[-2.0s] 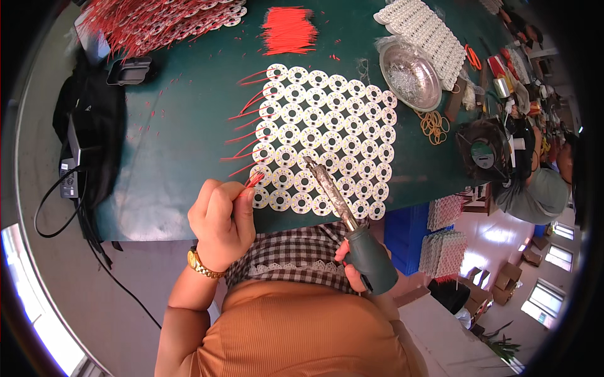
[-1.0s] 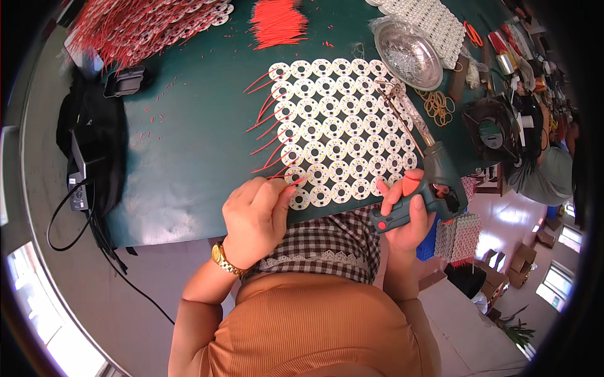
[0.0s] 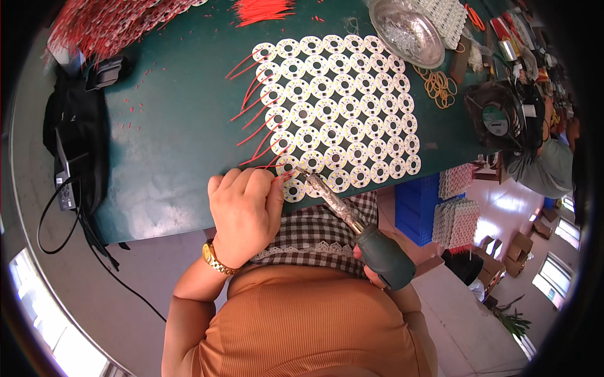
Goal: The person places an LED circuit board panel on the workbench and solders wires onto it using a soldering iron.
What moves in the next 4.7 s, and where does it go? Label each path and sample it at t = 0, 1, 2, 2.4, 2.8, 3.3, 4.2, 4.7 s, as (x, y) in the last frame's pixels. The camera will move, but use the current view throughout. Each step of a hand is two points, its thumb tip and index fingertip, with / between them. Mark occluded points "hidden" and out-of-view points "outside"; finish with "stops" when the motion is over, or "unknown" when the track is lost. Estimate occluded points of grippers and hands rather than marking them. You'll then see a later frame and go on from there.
green soldering gun: (364, 234) (371, 237) (360, 243) (376, 239) (391, 230) (369, 250) (384, 231) (365, 233)
small bunch of red wires: (283, 178) (281, 178) (279, 194) (279, 193) (272, 237) (280, 192) (282, 192) (289, 206)
left hand: (280, 179)/(270, 184) (270, 179)/(263, 186) (277, 195)/(268, 204) (273, 195)/(265, 203) (270, 230)/(257, 237) (280, 193)/(272, 203) (278, 201)/(272, 205) (283, 209)/(275, 207)
right hand: (353, 268)/(356, 252) (357, 254)/(362, 239) (354, 270)/(360, 249) (362, 266)/(364, 249) (376, 263)/(371, 250) (364, 258)/(366, 255) (365, 260)/(367, 246) (357, 260)/(360, 242)

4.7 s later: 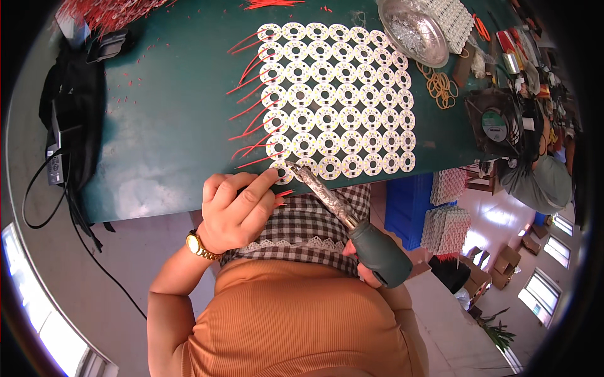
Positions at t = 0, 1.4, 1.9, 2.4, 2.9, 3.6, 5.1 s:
green soldering gun: (357, 229) (373, 237) (361, 238) (365, 239) (365, 238) (357, 240) (371, 244)
small bunch of red wires: (282, 194) (298, 174) (295, 174) (297, 172) (298, 172) (296, 169) (290, 187)
left hand: (275, 196)/(268, 193) (291, 179)/(283, 185) (290, 178)/(279, 189) (291, 175)/(279, 190) (289, 175)/(280, 186) (289, 174)/(279, 187) (283, 186)/(279, 194)
right hand: (348, 256)/(352, 238) (357, 245)/(357, 249) (349, 263)/(357, 242) (348, 263)/(356, 245) (349, 263)/(354, 252) (347, 269)/(353, 249) (351, 269)/(361, 245)

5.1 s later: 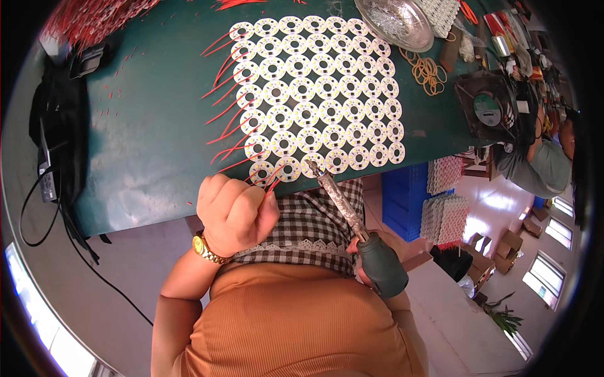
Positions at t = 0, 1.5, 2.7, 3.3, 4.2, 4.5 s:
green soldering gun: (365, 239) (358, 247) (335, 203) (329, 204) (346, 193) (339, 197)
small bunch of red wires: (272, 188) (284, 181) (245, 130) (245, 131) (235, 112) (244, 123)
left hand: (265, 186)/(260, 195) (280, 184)/(272, 195) (239, 134)/(234, 131) (239, 135)/(233, 135) (227, 118)/(221, 111) (231, 126)/(226, 124)
right hand: (346, 265)/(355, 240) (350, 260)/(353, 249) (322, 237)/(331, 214) (319, 241)/(331, 218) (342, 222)/(334, 217) (332, 230)/(328, 219)

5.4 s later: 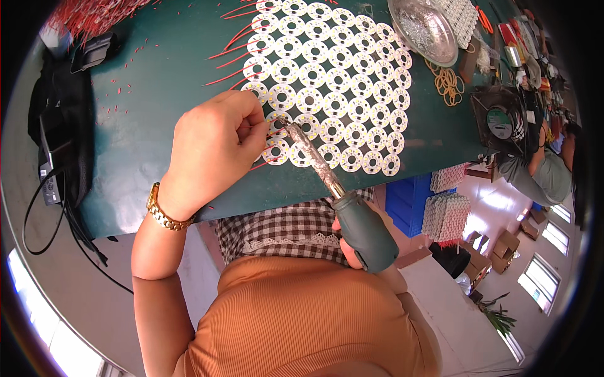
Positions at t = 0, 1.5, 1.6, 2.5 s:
green soldering gun: (343, 200) (344, 210) (362, 216) hidden
left hand: (260, 126)/(251, 124) (263, 156)/(278, 134) (262, 154)/(278, 134) (293, 200)/(311, 127)
right hand: (337, 228)/(335, 221) (340, 237)/(342, 225) (341, 240)/(347, 226) (560, 250)/(562, 208)

